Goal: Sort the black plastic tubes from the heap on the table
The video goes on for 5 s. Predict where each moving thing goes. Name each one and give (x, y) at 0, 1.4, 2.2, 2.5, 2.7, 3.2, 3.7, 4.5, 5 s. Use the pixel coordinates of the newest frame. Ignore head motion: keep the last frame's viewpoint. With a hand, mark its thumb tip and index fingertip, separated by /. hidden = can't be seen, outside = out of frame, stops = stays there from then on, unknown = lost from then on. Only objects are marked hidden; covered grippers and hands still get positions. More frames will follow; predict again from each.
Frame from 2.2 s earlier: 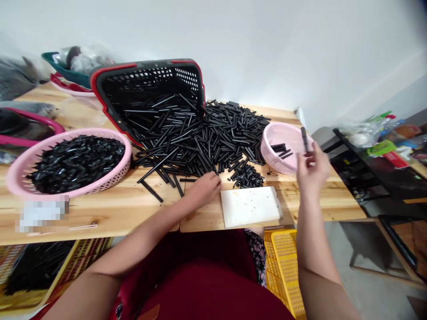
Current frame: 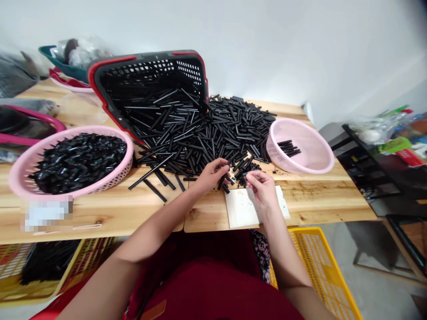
black plastic tube: (222, 167) (224, 163) (231, 180) (228, 181) (228, 181) (225, 179) (233, 184) stops
left hand: (232, 167)/(230, 166) (224, 164)/(220, 164) (232, 184)/(238, 177) (236, 184)/(235, 182) (236, 184)/(233, 182) (234, 180)/(232, 181) (238, 186)/(237, 185) stops
right hand: (247, 176)/(247, 175) (245, 178)/(244, 173) (247, 183)/(245, 178) (240, 184)/(237, 180) (240, 185)/(239, 177) (251, 183)/(253, 171) (262, 174)/(251, 168) (244, 181)/(244, 172) (243, 185)/(240, 181)

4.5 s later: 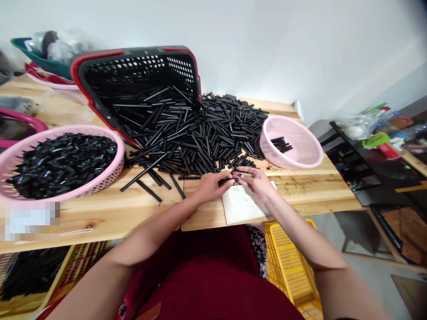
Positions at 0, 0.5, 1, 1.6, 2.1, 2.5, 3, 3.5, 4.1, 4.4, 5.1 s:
black plastic tube: (227, 180) (227, 181) (228, 182) (229, 182) (233, 184) (233, 184) (245, 180) (253, 178) (255, 170) (253, 171) (235, 175)
short black plastic tube: hidden hidden hidden hidden hidden hidden hidden hidden (222, 166) (223, 170) (213, 174)
left hand: (232, 182)/(232, 180) (232, 183)/(231, 180) (232, 184)/(233, 178) (232, 185)/(233, 179) (233, 188)/(233, 183) (234, 188)/(233, 184) (235, 164)/(232, 163) (230, 164)/(230, 161) (220, 171)/(220, 168) (219, 173)/(221, 171) (221, 175)/(223, 174)
right hand: (239, 177)/(238, 169) (238, 182)/(235, 178) (236, 185)/(235, 178) (236, 186)/(235, 179) (240, 184)/(237, 180) (240, 187)/(238, 183) (252, 185)/(251, 179) (265, 183)/(265, 177) (267, 177)/(267, 170) (266, 178)/(267, 172) (246, 180)/(245, 173)

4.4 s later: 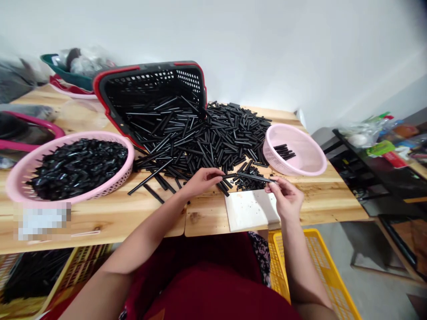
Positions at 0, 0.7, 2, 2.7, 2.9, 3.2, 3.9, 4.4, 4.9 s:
black plastic tube: (258, 178) (239, 181) (224, 179) (224, 179) (223, 178) (224, 182) (243, 172) (294, 139) hidden
short black plastic tube: (228, 176) (218, 179) hidden hidden hidden hidden hidden hidden hidden
left hand: (224, 178)/(226, 177) (226, 181)/(228, 180) (225, 180)/(224, 177) (224, 179)/(224, 175) (224, 180)/(225, 176) (224, 181)/(228, 182) (231, 185)/(226, 198) (219, 179)/(218, 180) (225, 183)/(226, 181)
right hand: (270, 185)/(271, 178) (250, 187)/(249, 179) (238, 189)/(236, 181) (238, 189)/(236, 181) (236, 190)/(234, 181) (228, 196)/(223, 176) (263, 154)/(260, 159) (261, 171)/(260, 167) (246, 182)/(241, 180)

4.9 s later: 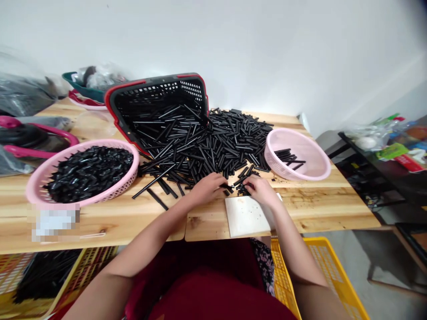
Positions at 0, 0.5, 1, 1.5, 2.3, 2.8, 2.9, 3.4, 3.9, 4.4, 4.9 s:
black plastic tube: hidden hidden hidden (197, 169) (210, 178) (210, 185) stops
left hand: (225, 188)/(227, 185) (216, 172)/(217, 171) (218, 174)/(220, 173) (200, 177)/(203, 175) (219, 179)/(223, 178) (220, 186)/(222, 183) stops
right hand: (246, 186)/(242, 184) (240, 184)/(243, 186) (239, 183)/(239, 183) (237, 181)/(238, 181) (228, 185)/(228, 183) (223, 185)/(226, 185) (222, 186)/(224, 186) (244, 187)/(242, 186) (237, 188)/(234, 186) (237, 179)/(233, 179) (236, 178)/(232, 175)

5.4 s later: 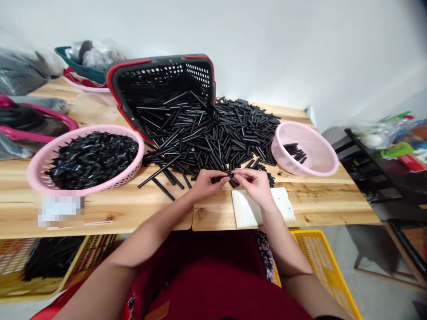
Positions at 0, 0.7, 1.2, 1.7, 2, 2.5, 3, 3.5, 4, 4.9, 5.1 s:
black plastic tube: (220, 179) (222, 180) (224, 180) (250, 170) (250, 172) (251, 172) (237, 176) (229, 179) (225, 178) (220, 172) (220, 172)
short black plastic tube: hidden hidden hidden (220, 169) (224, 170) (224, 170) (215, 177) hidden hidden hidden hidden
left hand: (229, 179)/(229, 177) (230, 181)/(229, 179) (230, 183)/(228, 179) (225, 173)/(224, 173) (224, 175)/(229, 167) (224, 175)/(230, 167) (227, 182)/(228, 175) (229, 184)/(233, 176) (228, 184)/(228, 177) (222, 173)/(224, 170) (222, 172)/(225, 171)
right hand: (235, 176)/(232, 173) (232, 182)/(229, 175) (234, 183)/(231, 177) (264, 179)/(265, 171) (266, 179)/(267, 172) (268, 181)/(269, 173) (252, 182)/(250, 174) (240, 184)/(238, 178) (238, 185)/(237, 178) (233, 182)/(233, 175) (233, 182)/(232, 176)

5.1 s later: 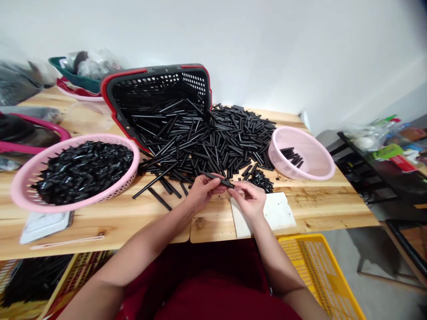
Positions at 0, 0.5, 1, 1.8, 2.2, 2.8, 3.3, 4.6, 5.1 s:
black plastic tube: (218, 180) (223, 178) (323, 154) hidden hidden hidden hidden hidden hidden
short black plastic tube: hidden hidden (233, 203) (221, 182) (226, 187) (220, 186) (222, 189) (220, 199) (225, 209)
black plastic tube: hidden hidden hidden (243, 181) (244, 181) (242, 181) (241, 187) (237, 188) (241, 198)
left hand: (221, 180)/(223, 178) (226, 187)/(227, 194) (233, 206)/(225, 216) (226, 188)/(226, 189) (240, 192)/(236, 198) (232, 191)/(226, 200) (231, 195)/(226, 204) (233, 195)/(235, 191) (231, 203)/(231, 200)
right hand: (232, 190)/(231, 184) (223, 205)/(224, 180) (334, 142)/(320, 151) (252, 166)/(246, 172) (250, 170)/(242, 175) (258, 168)/(242, 172) (257, 176)/(245, 173) (251, 183)/(241, 182) (245, 204)/(243, 202)

